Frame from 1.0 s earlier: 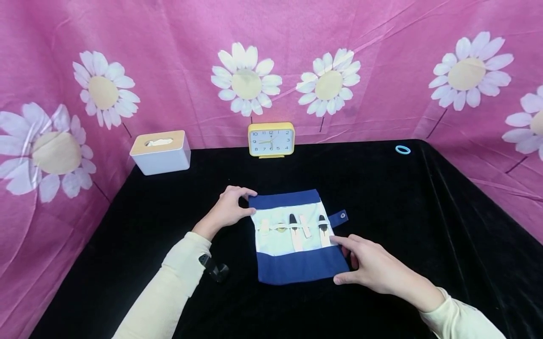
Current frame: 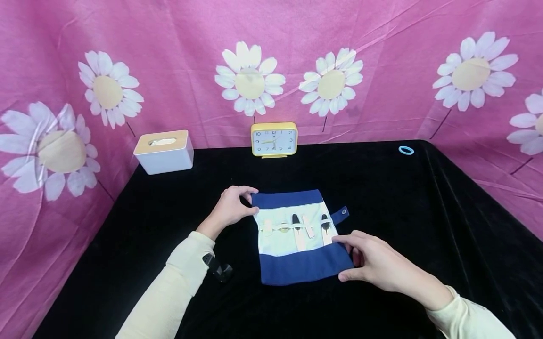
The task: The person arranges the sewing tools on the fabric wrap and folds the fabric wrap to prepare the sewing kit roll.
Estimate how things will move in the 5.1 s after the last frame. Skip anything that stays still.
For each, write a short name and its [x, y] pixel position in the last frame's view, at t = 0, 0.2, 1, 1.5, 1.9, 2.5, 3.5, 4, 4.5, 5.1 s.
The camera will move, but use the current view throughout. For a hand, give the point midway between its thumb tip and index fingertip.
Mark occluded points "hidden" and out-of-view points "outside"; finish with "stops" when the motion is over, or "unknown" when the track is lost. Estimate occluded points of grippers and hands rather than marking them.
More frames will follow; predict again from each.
navy fabric tool wrap with pale lining: [300, 234] [300, 234] [292, 226] [289, 227] [289, 227] [288, 228] [293, 225] [299, 222] [300, 218] [299, 216]
left hand: [263, 202] [263, 201] [254, 196] [253, 204] [251, 208] [249, 206] [254, 217] [258, 223] [260, 218] [262, 209]
right hand: [342, 261] [343, 260] [342, 238] [338, 229] [338, 230] [343, 227] [345, 207] [346, 198] [341, 192] [338, 190]

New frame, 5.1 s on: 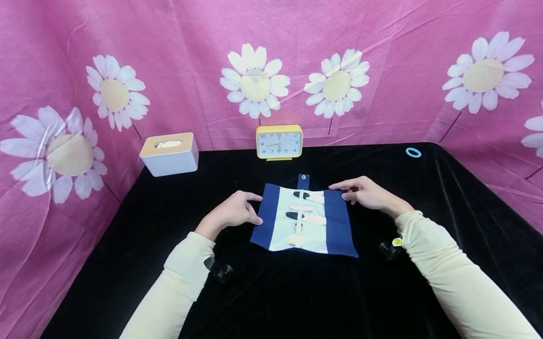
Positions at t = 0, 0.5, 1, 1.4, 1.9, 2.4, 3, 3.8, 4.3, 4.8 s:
left hand: [266, 212] [264, 211] [264, 212] [264, 213] [263, 206] [268, 197] [272, 226] [271, 243] stops
right hand: [344, 193] [337, 190] [332, 188] [336, 188] [351, 195] [349, 220] [353, 233] stops

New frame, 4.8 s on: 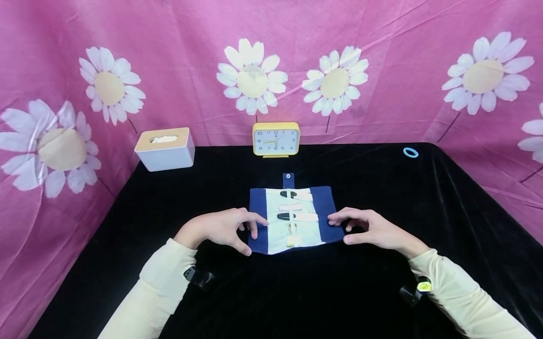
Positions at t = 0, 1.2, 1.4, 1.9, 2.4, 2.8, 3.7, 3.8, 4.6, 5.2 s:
left hand: [263, 240] [264, 231] [264, 230] [264, 231] [264, 228] [262, 224] [262, 226] [262, 226] [263, 225] [265, 234]

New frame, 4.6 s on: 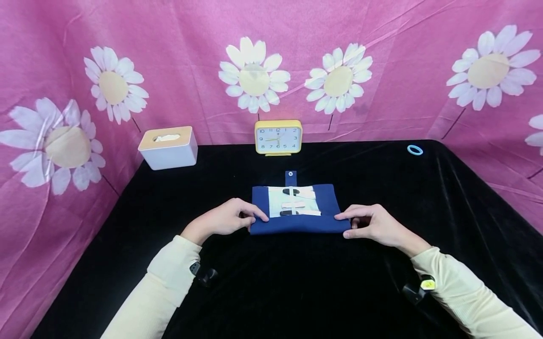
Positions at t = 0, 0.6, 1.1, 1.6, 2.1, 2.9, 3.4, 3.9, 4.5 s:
navy fabric tool wrap with pale lining: [299, 211] [299, 211] [299, 211] [299, 210] [301, 211] [303, 219] stops
left hand: [265, 223] [267, 231] [268, 233] [267, 226] stops
right hand: [347, 228] [347, 229] [348, 229] [349, 224] [351, 223] [357, 222] [353, 219] [349, 214] [347, 216]

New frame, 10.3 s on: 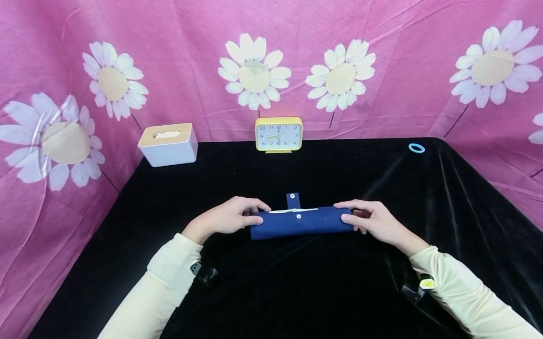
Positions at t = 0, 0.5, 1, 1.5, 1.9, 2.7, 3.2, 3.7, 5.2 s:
right hand: [347, 213] [343, 212] [341, 211] [342, 211] [341, 210] [342, 210] [321, 203] [305, 197] [300, 201]

